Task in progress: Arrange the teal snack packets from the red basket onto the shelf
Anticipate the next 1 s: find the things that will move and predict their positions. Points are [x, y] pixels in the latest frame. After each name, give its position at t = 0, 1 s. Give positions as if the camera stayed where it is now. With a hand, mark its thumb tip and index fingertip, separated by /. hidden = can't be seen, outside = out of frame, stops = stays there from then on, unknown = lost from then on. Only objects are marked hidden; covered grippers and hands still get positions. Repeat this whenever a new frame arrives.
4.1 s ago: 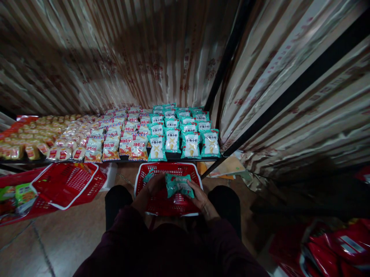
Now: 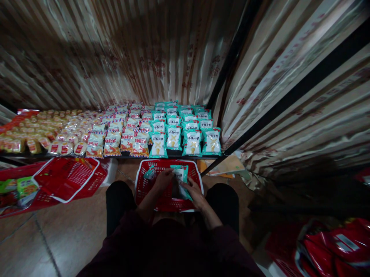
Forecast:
right hand: [181, 182]/[181, 176] [186, 177]/[182, 174]

